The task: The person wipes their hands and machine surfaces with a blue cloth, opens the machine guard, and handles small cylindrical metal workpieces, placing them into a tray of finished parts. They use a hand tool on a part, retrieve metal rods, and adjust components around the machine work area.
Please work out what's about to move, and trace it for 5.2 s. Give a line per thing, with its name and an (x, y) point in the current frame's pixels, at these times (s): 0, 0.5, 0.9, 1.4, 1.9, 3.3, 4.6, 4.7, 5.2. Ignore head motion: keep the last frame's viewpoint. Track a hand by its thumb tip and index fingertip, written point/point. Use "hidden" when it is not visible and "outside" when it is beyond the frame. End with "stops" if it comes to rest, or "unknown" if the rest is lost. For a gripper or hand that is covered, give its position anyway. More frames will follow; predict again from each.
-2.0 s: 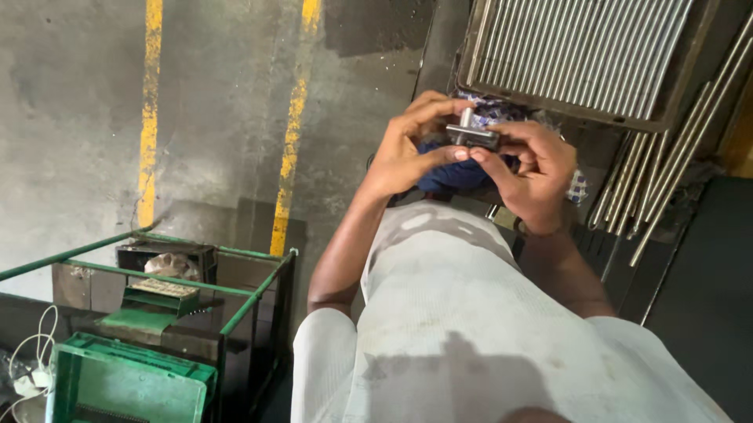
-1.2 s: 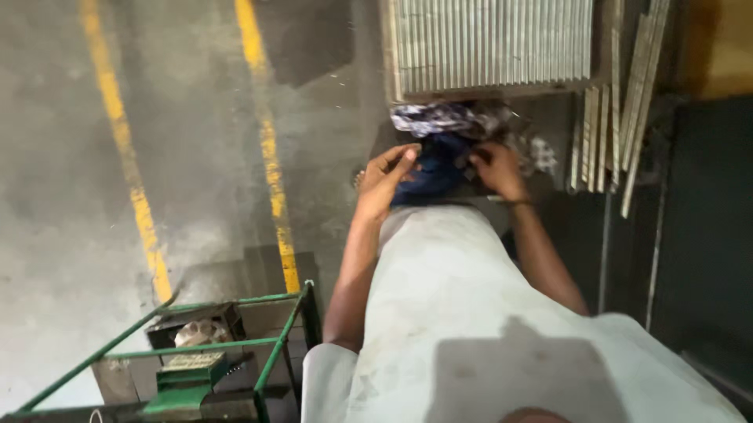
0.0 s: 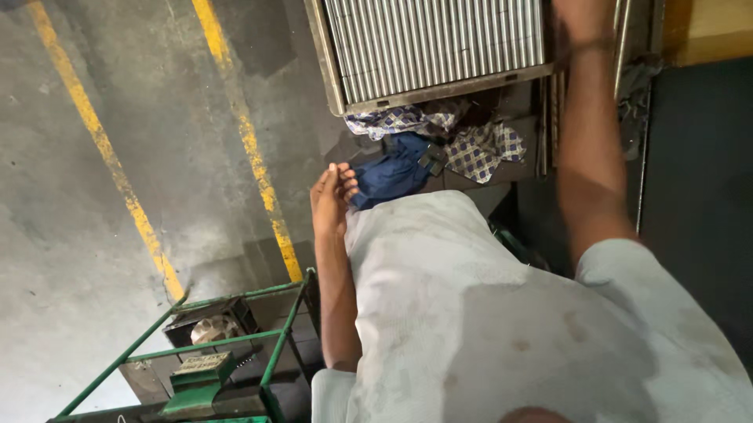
dark sliding machine door with papers: hidden hidden hidden (736, 159) (736, 159) outside outside outside outside
left hand: (332, 166)/(347, 166) (332, 173)/(343, 172) (342, 157)/(360, 162) (480, 202)/(475, 236) (535, 294)/(528, 293) (680, 333)/(683, 320) (727, 332)/(710, 321) (726, 330)/(708, 318) (729, 332)/(714, 324)

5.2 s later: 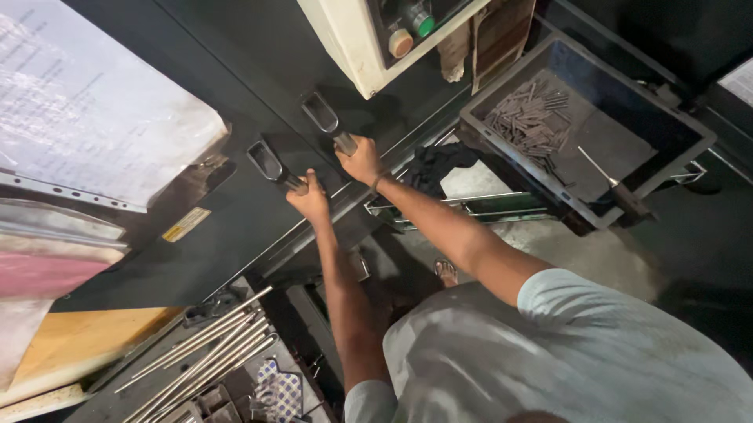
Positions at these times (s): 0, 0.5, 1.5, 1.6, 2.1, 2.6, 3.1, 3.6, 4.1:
dark sliding machine door with papers: (192, 174) (194, 175) (195, 171) (195, 170) (198, 169) (200, 162) (214, 124) (232, 114) (239, 126)
dark sliding machine door with handle: (268, 53) (266, 52) (271, 55) (274, 54) (268, 49) (263, 35) (283, 9) (307, 16) (325, 25)
left hand: (308, 161)/(308, 174) (307, 163)/(307, 177) (312, 160)/(311, 177) (313, 160)/(312, 177) (306, 162)/(313, 179) (328, 170)/(316, 184) (334, 186)/(324, 186) (346, 176)/(330, 182) (349, 173)/(335, 184)
right hand: (331, 142)/(335, 139) (330, 145)/(333, 137) (330, 140)/(338, 142) (332, 140)/(339, 141) (331, 142)/(334, 138) (331, 143)/(338, 142) (341, 136)/(351, 140) (350, 130)/(361, 132) (364, 133)/(377, 127)

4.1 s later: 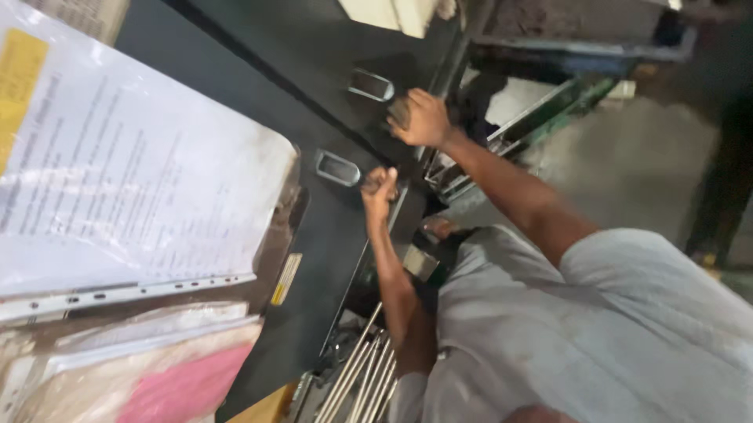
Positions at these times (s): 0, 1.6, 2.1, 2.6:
dark sliding machine door with papers: (261, 188) outside outside (181, 408)
dark sliding machine door with handle: (312, 35) hidden (365, 72) (365, 72)
left hand: (395, 168)/(387, 186) (316, 340)/(313, 353) (308, 421)/(292, 397) (289, 362)/(286, 384)

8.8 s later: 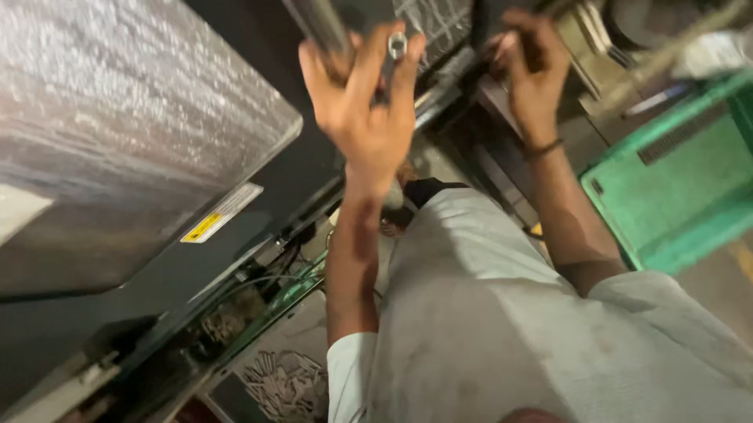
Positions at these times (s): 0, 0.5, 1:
small cylindrical metal workpiece: (397, 47) (418, 204) (432, 305)
right hand: (504, 41)/(504, 29) (582, 32)/(596, 30) (446, 233)/(441, 220)

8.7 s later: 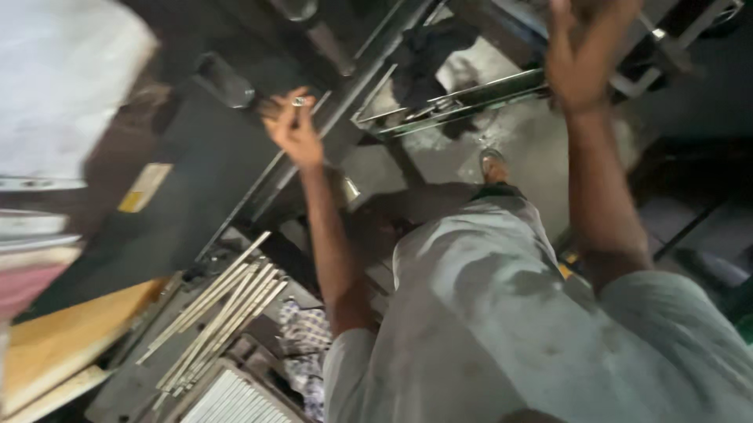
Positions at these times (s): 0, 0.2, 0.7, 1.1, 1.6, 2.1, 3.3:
small cylindrical metal workpiece: (298, 105) (284, 110) (427, 159) (419, 182) (427, 201) (442, 189) (444, 196)
air blow gun with thin nozzle: (666, 45) (666, 45) (664, 61) (562, 179) (557, 176) (570, 154) (581, 131)
left hand: (309, 96)/(301, 89) (295, 107)/(288, 101) (423, 156)/(417, 150) (417, 183)/(411, 175) (425, 202)/(423, 192) (453, 186)/(445, 189) (449, 190)/(440, 187)

